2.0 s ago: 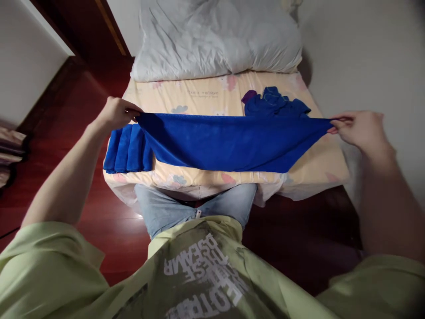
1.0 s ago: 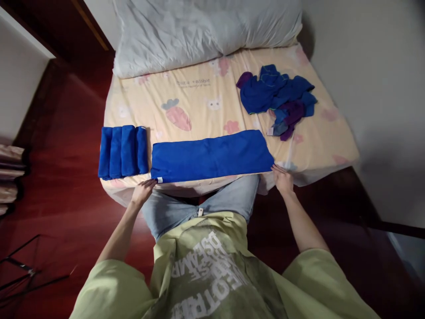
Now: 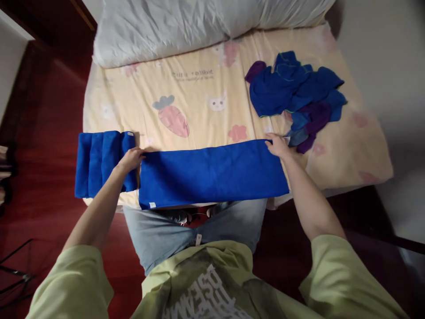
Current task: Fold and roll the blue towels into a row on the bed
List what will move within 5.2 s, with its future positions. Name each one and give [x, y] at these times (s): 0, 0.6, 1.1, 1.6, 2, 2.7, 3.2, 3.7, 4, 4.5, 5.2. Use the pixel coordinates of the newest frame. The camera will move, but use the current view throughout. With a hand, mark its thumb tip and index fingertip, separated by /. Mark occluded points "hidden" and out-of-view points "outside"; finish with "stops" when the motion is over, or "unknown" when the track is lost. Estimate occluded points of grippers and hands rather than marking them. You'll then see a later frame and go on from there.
blue towel with white tag: [212, 174] [212, 165] [207, 158] [209, 158] [208, 159] [205, 158] [208, 157] stops
left hand: [146, 156]/[149, 153] [141, 141]/[141, 139] [150, 137]/[147, 129] [171, 141]/[158, 133] [167, 138]/[156, 133] [198, 169]/[190, 154] [161, 175]/[148, 164] [170, 188]/[159, 178] [209, 224]/[210, 211] [214, 190]/[214, 188] [218, 186]/[217, 190]

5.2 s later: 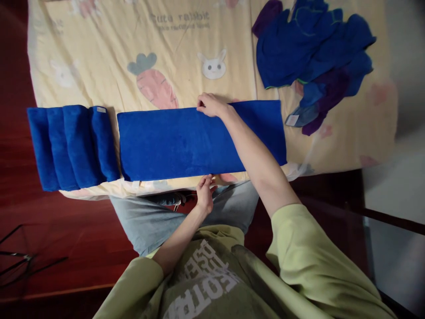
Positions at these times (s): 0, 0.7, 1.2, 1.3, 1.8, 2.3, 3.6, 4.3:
blue towel with white tag: [202, 142] [202, 141] [202, 141] [202, 141] [202, 140] [196, 147] [153, 219] [127, 58]
left hand: [211, 174]/[211, 178] [210, 170]/[203, 168] [207, 171]/[201, 169] [207, 171]/[201, 169] [207, 174]/[201, 170] [171, 187]/[163, 177] unknown
right hand: [193, 111]/[197, 109] [191, 113]/[195, 108] [190, 115]/[193, 113] [191, 114]/[193, 112] [192, 113]/[195, 109] [199, 69]/[207, 57] unknown

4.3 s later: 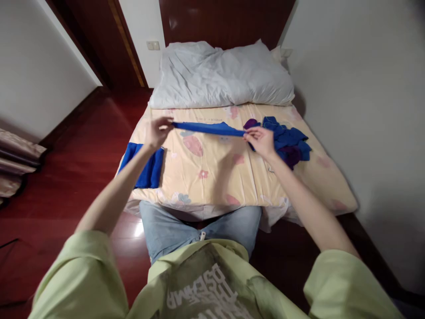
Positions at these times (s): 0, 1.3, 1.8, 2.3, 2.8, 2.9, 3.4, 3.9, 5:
blue towel with white tag: [209, 128] [206, 177] [206, 180] [206, 180] [206, 179] [206, 180] [205, 179] [205, 174] [205, 170]
left hand: [175, 128]/[172, 120] [177, 178]/[177, 177] [187, 156]/[187, 153] [188, 155]/[186, 154] [187, 153]/[188, 153] [187, 153]/[189, 153] [188, 154]/[188, 154] [189, 147]/[189, 147] [204, 162]/[203, 153]
right hand: [242, 136]/[246, 133] [232, 173]/[231, 173] [220, 155]/[220, 153] [220, 154]/[220, 154] [225, 155]/[223, 154] [225, 155]/[223, 154] [220, 154]/[222, 154] [222, 148]/[222, 148] [206, 161]/[208, 153]

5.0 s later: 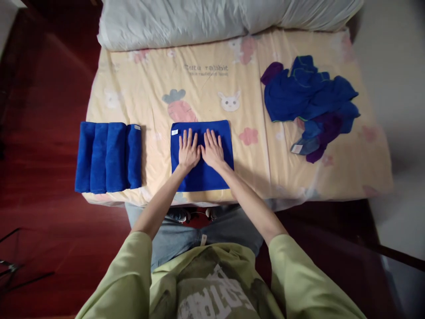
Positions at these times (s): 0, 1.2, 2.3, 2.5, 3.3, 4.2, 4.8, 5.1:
left hand: [200, 147]/[196, 133] [175, 194]/[182, 183] [170, 185]/[172, 183] [170, 183]/[172, 183] [171, 182]/[171, 182] [171, 181]/[171, 181] [170, 183]/[169, 182] [171, 192]/[176, 185]
right hand: [202, 145]/[205, 131] [231, 187]/[221, 180] [235, 182]/[233, 180] [235, 181]/[233, 180] [233, 179]/[233, 179] [234, 178]/[234, 178] [234, 181]/[232, 180] [233, 190]/[229, 183]

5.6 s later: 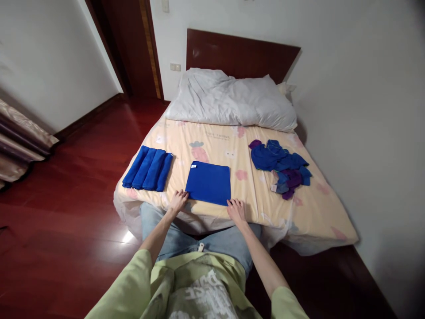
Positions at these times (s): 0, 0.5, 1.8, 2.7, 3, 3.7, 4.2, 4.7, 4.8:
blue towel with white tag: [209, 183] [208, 189] [209, 187] [210, 186] [209, 186] [209, 185] [209, 189] stops
left hand: [187, 203]/[190, 195] [181, 206]/[187, 202] [184, 193]/[184, 194] [185, 195]/[185, 194] [185, 195]/[185, 194] [185, 201]/[189, 195] stops
right hand: [230, 207]/[226, 201] [231, 215]/[225, 210] [230, 202]/[230, 204] [229, 203]/[230, 204] [230, 204]/[231, 203] [227, 208]/[224, 201] [230, 213]/[225, 207] [232, 214]/[227, 209] [232, 212]/[229, 207]

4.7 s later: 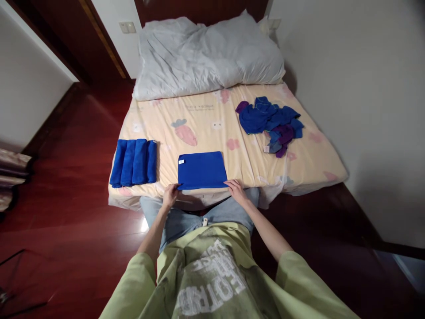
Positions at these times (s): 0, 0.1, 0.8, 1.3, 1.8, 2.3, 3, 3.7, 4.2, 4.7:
left hand: [178, 189]/[180, 185] [179, 187]/[179, 184] [178, 181]/[178, 180] [179, 181]/[178, 180] [179, 179]/[177, 180] [181, 186]/[184, 179] [177, 189]/[181, 184] [177, 180]/[178, 181] stops
right hand: [229, 186]/[223, 183] [228, 184]/[224, 180] [224, 176]/[225, 177] [224, 176]/[225, 177] [227, 179]/[225, 176] [225, 182]/[221, 175] [228, 188]/[220, 182] [225, 177]/[225, 177] stops

